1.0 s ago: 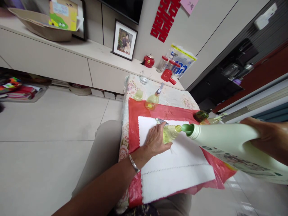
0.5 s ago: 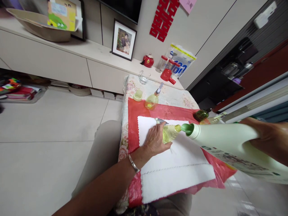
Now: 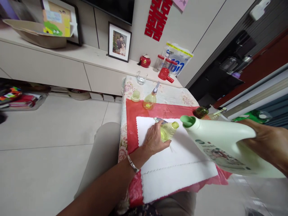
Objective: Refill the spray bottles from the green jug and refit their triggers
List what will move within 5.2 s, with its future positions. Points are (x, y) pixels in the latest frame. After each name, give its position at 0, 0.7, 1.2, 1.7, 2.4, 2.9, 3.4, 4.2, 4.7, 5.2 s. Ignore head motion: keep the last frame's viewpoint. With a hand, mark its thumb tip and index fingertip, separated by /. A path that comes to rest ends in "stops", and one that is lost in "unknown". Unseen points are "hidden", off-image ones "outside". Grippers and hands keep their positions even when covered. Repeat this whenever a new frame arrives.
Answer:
pale green detergent jug: (227, 144) (203, 122) (199, 122) (199, 121) (204, 121) stops
ribbed yellow spray bottle: (167, 131) (165, 132) (165, 132) (165, 131) (156, 123) (152, 120) (167, 134) (171, 140) stops
grey and green spray trigger: (160, 121) (160, 121) (160, 121) (160, 121) (164, 122) (165, 131) (205, 139) (264, 140) (280, 141) (212, 132)
left hand: (168, 140)/(164, 121) (165, 140)/(164, 124) (165, 140)/(163, 124) (165, 139)/(163, 124) (161, 127)/(152, 114) (159, 124)/(148, 112) (171, 142)/(167, 126) (171, 151)/(173, 133) stops
right hand: (242, 139)/(236, 129) (212, 127)/(214, 125) (205, 128)/(208, 127) (208, 133)/(216, 130) (164, 129)/(161, 126) (171, 138)/(170, 134) (202, 145)/(196, 137) (234, 132)/(243, 125) (242, 131)/(251, 130) (201, 133)/(204, 125)

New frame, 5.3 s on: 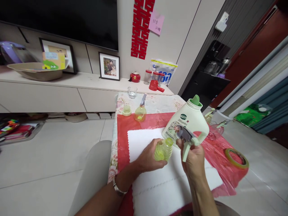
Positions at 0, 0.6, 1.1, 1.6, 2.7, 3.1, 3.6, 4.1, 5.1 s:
grey and green spray trigger: (187, 137) (174, 140) (172, 142) (170, 139) (170, 134) (172, 135) (173, 136) (173, 135) (176, 136)
left hand: (164, 163)/(164, 142) (164, 164)/(164, 142) (166, 157)/(166, 138) (164, 157)/(168, 140) (163, 156)/(165, 137) (163, 157)/(166, 138) (163, 157)/(166, 137) (163, 157)/(165, 137) (167, 160)/(159, 133)
right hand: (177, 141)/(182, 130) (169, 145)/(171, 134) (168, 147)/(170, 137) (169, 145)/(169, 139) (166, 146)/(168, 136) (164, 145)/(167, 138) (165, 145)/(168, 138) (168, 145)/(167, 137) (167, 146)/(165, 138)

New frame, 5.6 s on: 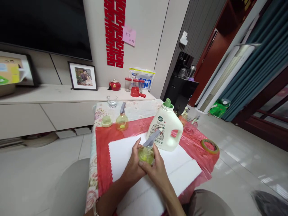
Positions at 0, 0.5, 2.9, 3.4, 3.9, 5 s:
ribbed yellow spray bottle: (146, 155) (148, 156) (196, 134) (197, 137) stops
grey and green spray trigger: (153, 138) (151, 134) (204, 126) stops
smooth yellow spray bottle: (122, 122) (122, 122) (122, 122) (122, 122) (122, 122) (126, 126)
left hand: (152, 164)/(139, 140) (155, 169)/(146, 148) (153, 171)/(156, 160) (156, 172)/(157, 159) (128, 134)/(123, 128) (132, 130)/(123, 120)
right hand: (141, 162)/(150, 140) (149, 163)/(152, 142) (191, 133)/(208, 131) unknown

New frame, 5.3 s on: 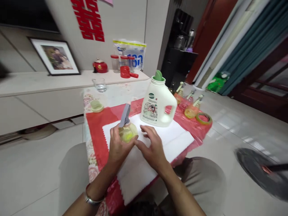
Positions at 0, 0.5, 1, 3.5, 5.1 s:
smooth yellow spray bottle: (128, 132) (128, 131) (127, 134) (126, 134) (138, 141)
grey and pink spray trigger: (125, 115) (127, 118) (126, 118) (122, 117) (121, 110)
left hand: (135, 135)/(125, 124) (130, 135)/(129, 131) (132, 137)/(126, 129) (136, 137)/(124, 124) (143, 150)/(135, 129)
right hand: (137, 140)/(140, 127) (120, 130)/(127, 121) (120, 127)/(123, 122) (122, 125)/(134, 104) (123, 111)/(126, 107)

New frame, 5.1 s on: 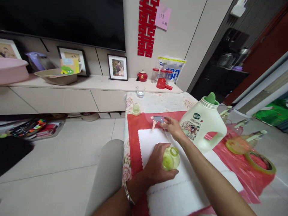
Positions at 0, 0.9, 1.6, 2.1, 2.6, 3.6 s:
pale green detergent jug: (202, 125) (202, 125) (200, 127) (214, 129) (220, 137) (236, 160)
smooth yellow spray bottle: (171, 158) (168, 154) (167, 151) stops
left hand: (174, 172)/(171, 145) (170, 164)/(167, 142) (170, 161)/(164, 139) (171, 163)/(165, 140) stops
right hand: (160, 121)/(162, 118) (199, 132)/(198, 124) (209, 132)/(212, 130) (229, 135)/(231, 131) unknown

